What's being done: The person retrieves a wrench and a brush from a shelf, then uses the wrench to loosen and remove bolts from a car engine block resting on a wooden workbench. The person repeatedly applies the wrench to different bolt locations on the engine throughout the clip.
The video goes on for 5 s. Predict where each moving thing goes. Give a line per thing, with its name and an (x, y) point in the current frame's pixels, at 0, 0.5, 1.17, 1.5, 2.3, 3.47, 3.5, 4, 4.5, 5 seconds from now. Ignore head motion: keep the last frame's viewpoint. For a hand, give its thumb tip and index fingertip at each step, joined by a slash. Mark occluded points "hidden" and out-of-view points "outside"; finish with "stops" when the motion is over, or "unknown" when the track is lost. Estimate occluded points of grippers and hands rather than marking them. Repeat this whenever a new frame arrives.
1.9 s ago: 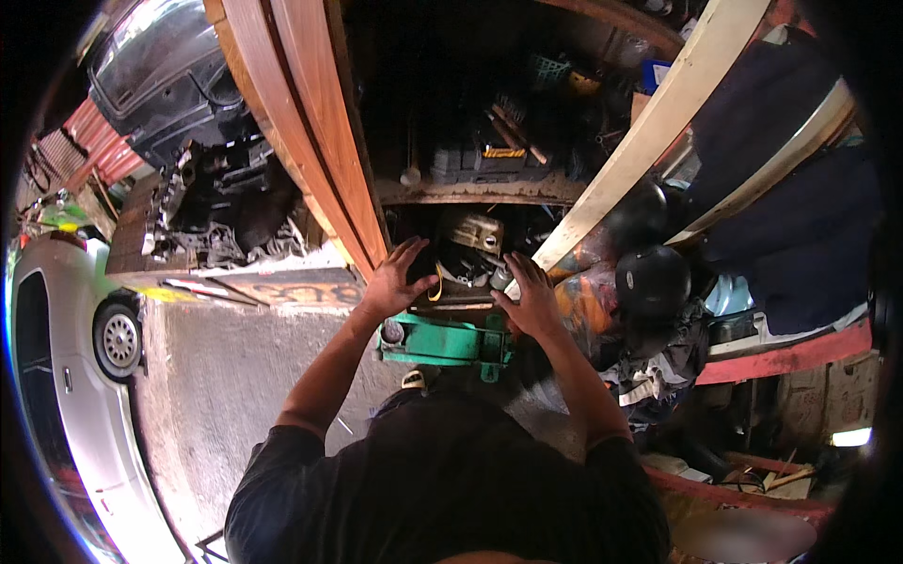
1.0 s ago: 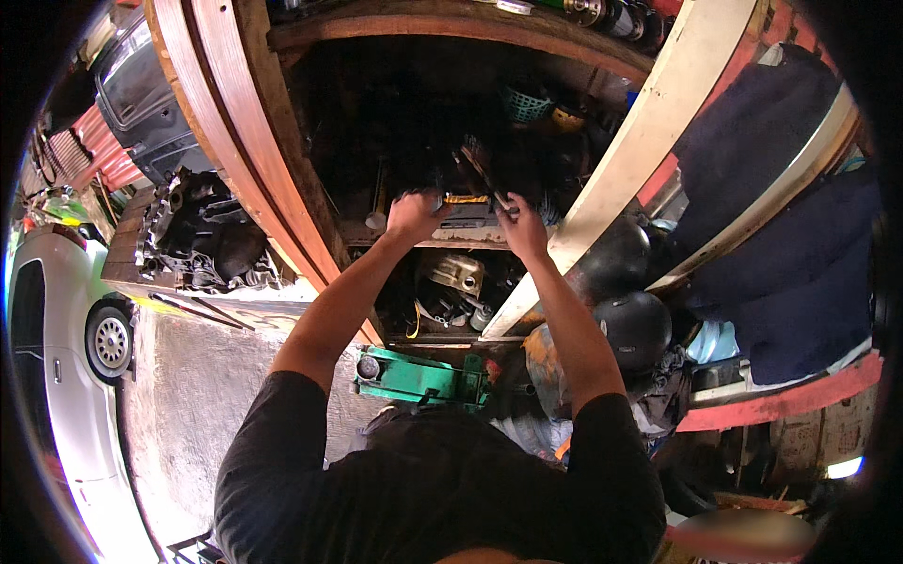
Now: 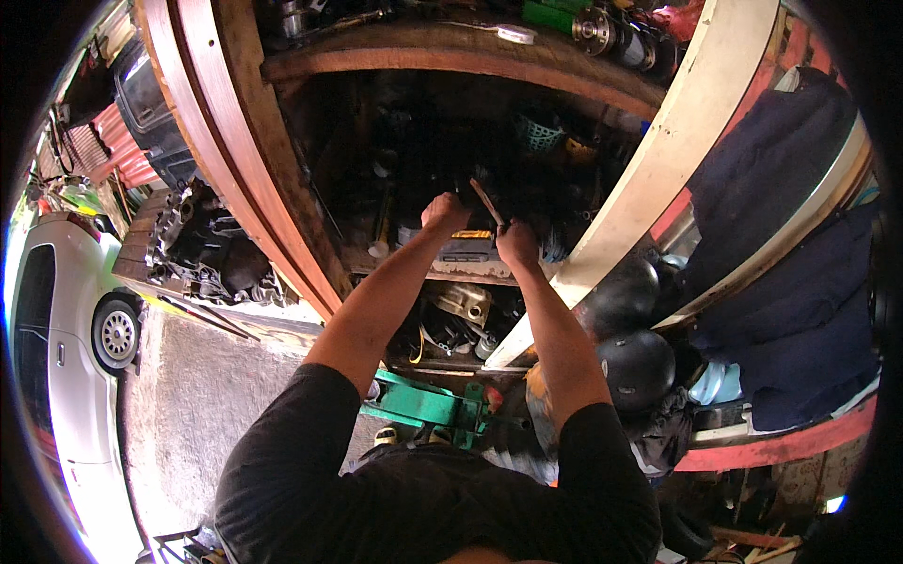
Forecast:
wooden-handled wire brush: (488, 206) (496, 216) (426, 332) (363, 364) (225, 384) (172, 317) (172, 317) (168, 296) (171, 284) (184, 272)
small dark-handled brush: (459, 193) (434, 201) (334, 350) (289, 386) (194, 426) (154, 359) (153, 357) (141, 329) (157, 306) (166, 291)
left hand: (473, 206)/(455, 210) (430, 208)/(432, 208) (335, 369)/(336, 359) (295, 403)/(293, 394) (204, 437)/(207, 431) (162, 368)/(166, 366) (161, 366)/(165, 364) (147, 335)/(151, 334) (161, 313)/(166, 313) (171, 298)/(173, 298)
right hand: (498, 226)/(509, 226) (507, 244)/(516, 240) (444, 357)/(456, 337) (387, 379)/(388, 356) (250, 393)/(250, 388) (192, 327)/(193, 324) (191, 327)/(192, 324) (180, 310)/(183, 308) (181, 298)/(182, 299) (191, 288)/(195, 290)

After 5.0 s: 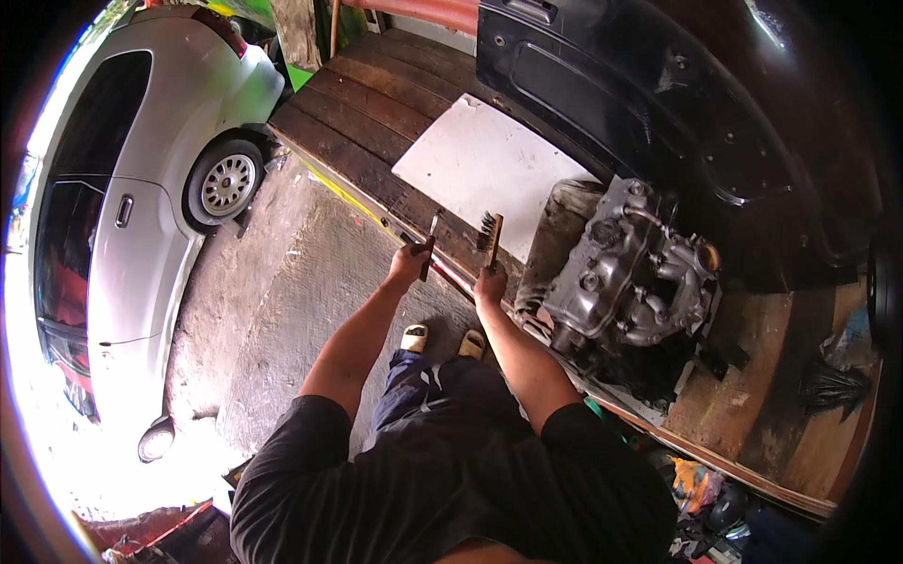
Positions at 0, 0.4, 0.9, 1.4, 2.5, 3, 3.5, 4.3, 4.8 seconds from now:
wooden-handled wire brush: (492, 244) (482, 218) (482, 220) (478, 231) (478, 231) (478, 231) hidden hidden hidden
small dark-handled brush: (429, 244) (430, 209) (433, 209) (429, 204) (429, 204) hidden hidden hidden hidden
left hand: (429, 253)/(425, 249) (427, 224)/(423, 219) (429, 228)/(421, 211) (437, 290)/(442, 255) (568, 451)/(584, 431) (624, 469)/(643, 454) (671, 480)/(685, 466) (692, 480)/(701, 466) (696, 487)/(704, 472)
right hand: (484, 264)/(485, 266) (476, 245)/(486, 238) (476, 255)/(497, 241) (474, 331)/(501, 303) (583, 464)/(612, 450) (625, 491)/(648, 484) (671, 489)/(690, 485) (701, 488)/(716, 476) (705, 491)/(719, 481)

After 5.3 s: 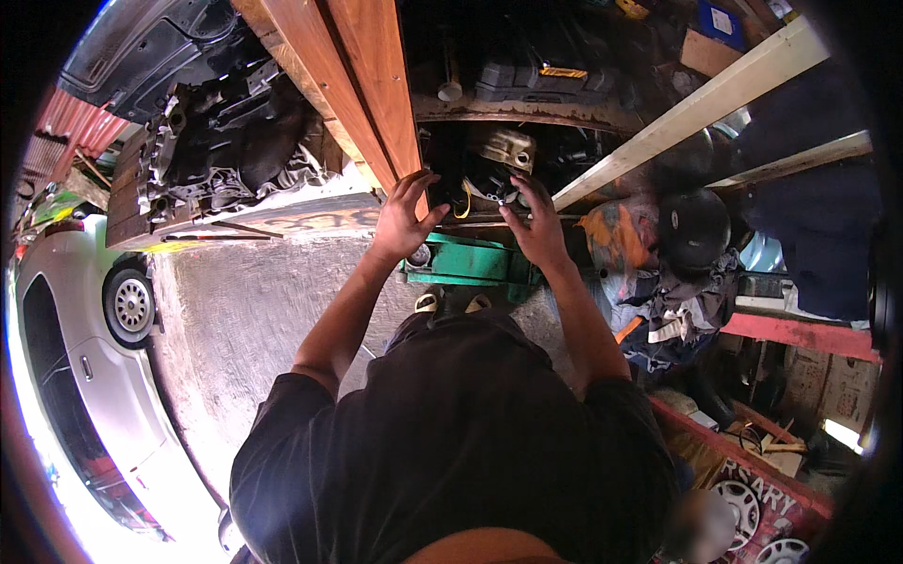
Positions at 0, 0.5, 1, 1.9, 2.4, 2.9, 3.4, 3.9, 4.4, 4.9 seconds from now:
silver metal wrench: hidden hidden hidden (527, 56) (537, 50) (519, 131) (480, 214) (421, 257) (335, 300) (285, 307)
left hand: (446, 208)/(435, 176) (452, 196)/(440, 164) (476, 140)/(458, 114) (460, 80)/(446, 59) (469, 78)/(454, 57) (479, 121)/(475, 104) (448, 231)/(440, 216) (393, 287)/(383, 272) (314, 329)/(304, 316) (265, 335)/(261, 325)
right hand: (504, 209)/(515, 178) (508, 181)/(519, 150) (547, 143)/(553, 115) (525, 58)/(531, 62) (563, 65)/(563, 70) (559, 143)/(554, 146) (517, 202)/(515, 203) (458, 238)/(453, 237) (367, 277)/(362, 275) (312, 288)/(301, 279)

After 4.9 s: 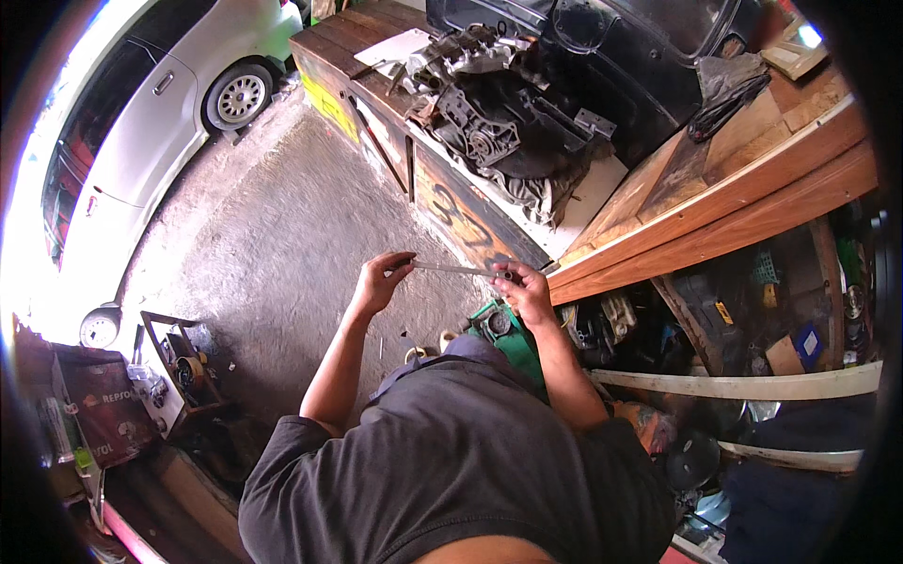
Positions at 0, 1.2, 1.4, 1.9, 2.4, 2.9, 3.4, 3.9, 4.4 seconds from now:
silver metal wrench: (457, 269) (471, 184) (475, 175) (494, 180) (512, 178) (504, 182) (510, 189) (513, 183) (514, 173)
left hand: (410, 267)/(412, 255) (436, 179)/(440, 188) (443, 171)/(448, 177) (454, 122)/(464, 118) (457, 131)/(475, 110) (458, 135)/(478, 112) (484, 162)/(503, 128) (499, 168)/(516, 132) (497, 169)/(514, 133)
right hand: (498, 283)/(494, 269) (498, 184)/(494, 177) (496, 170)/(492, 168) (506, 171)/(504, 172) (514, 179)/(513, 176) (504, 187)/(506, 180) (510, 188)/(513, 188) (515, 183)/(518, 190) (521, 174)/(525, 179)

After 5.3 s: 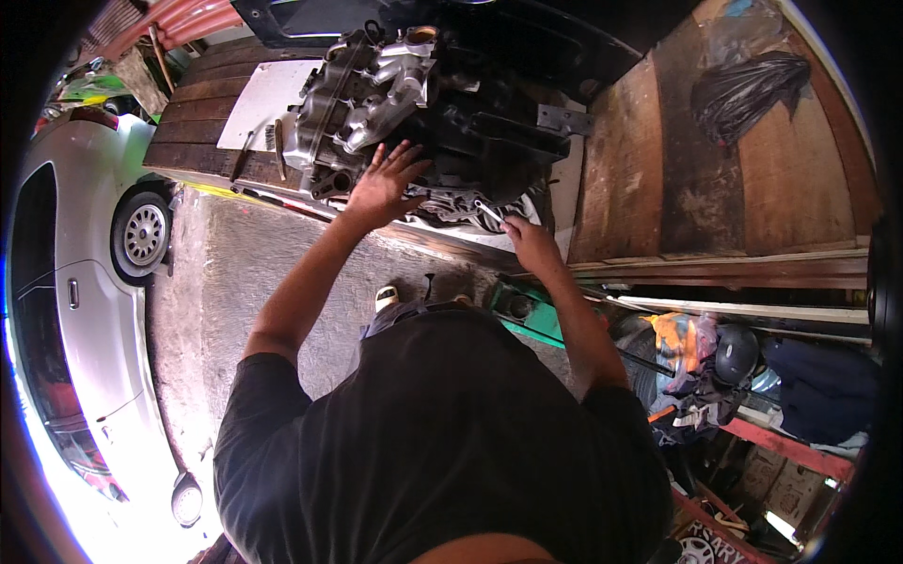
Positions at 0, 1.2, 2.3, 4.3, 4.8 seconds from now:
silver metal wrench: (495, 217) (486, 229) (490, 226) (502, 234) (490, 228)
left hand: (421, 200)/(427, 159) (419, 209)/(431, 161) (421, 207)/(431, 165) (427, 216)/(414, 177) (437, 212)/(428, 169)

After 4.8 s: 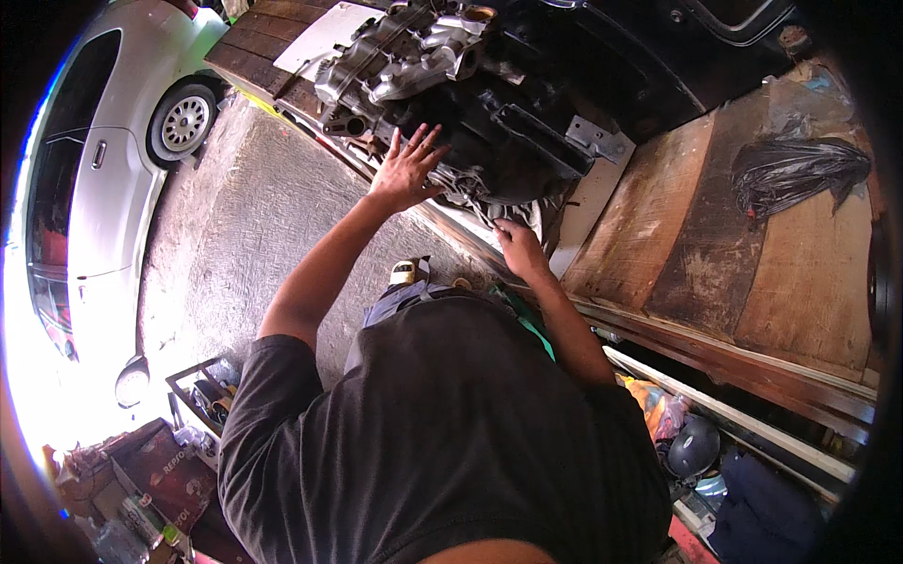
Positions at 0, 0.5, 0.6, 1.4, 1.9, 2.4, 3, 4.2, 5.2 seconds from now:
silver metal wrench: (491, 223) (489, 224) (491, 222) (485, 220) (495, 225) (493, 219) (492, 223) (510, 209) (500, 219)
left hand: (442, 187)/(448, 143) (435, 172)/(430, 118) (435, 172)/(428, 118) (441, 186)/(434, 131) (466, 202)/(468, 141) (466, 203)/(469, 144) (465, 201)/(472, 148) (455, 201)/(461, 141) unknown
right hand: (495, 229)/(497, 222) (494, 231)/(493, 226) (496, 227)/(500, 223) (490, 227)/(492, 244) (498, 224)/(505, 237) (498, 222)/(508, 236) (507, 247)/(503, 238) (544, 213)/(537, 214) (504, 225)/(508, 218)

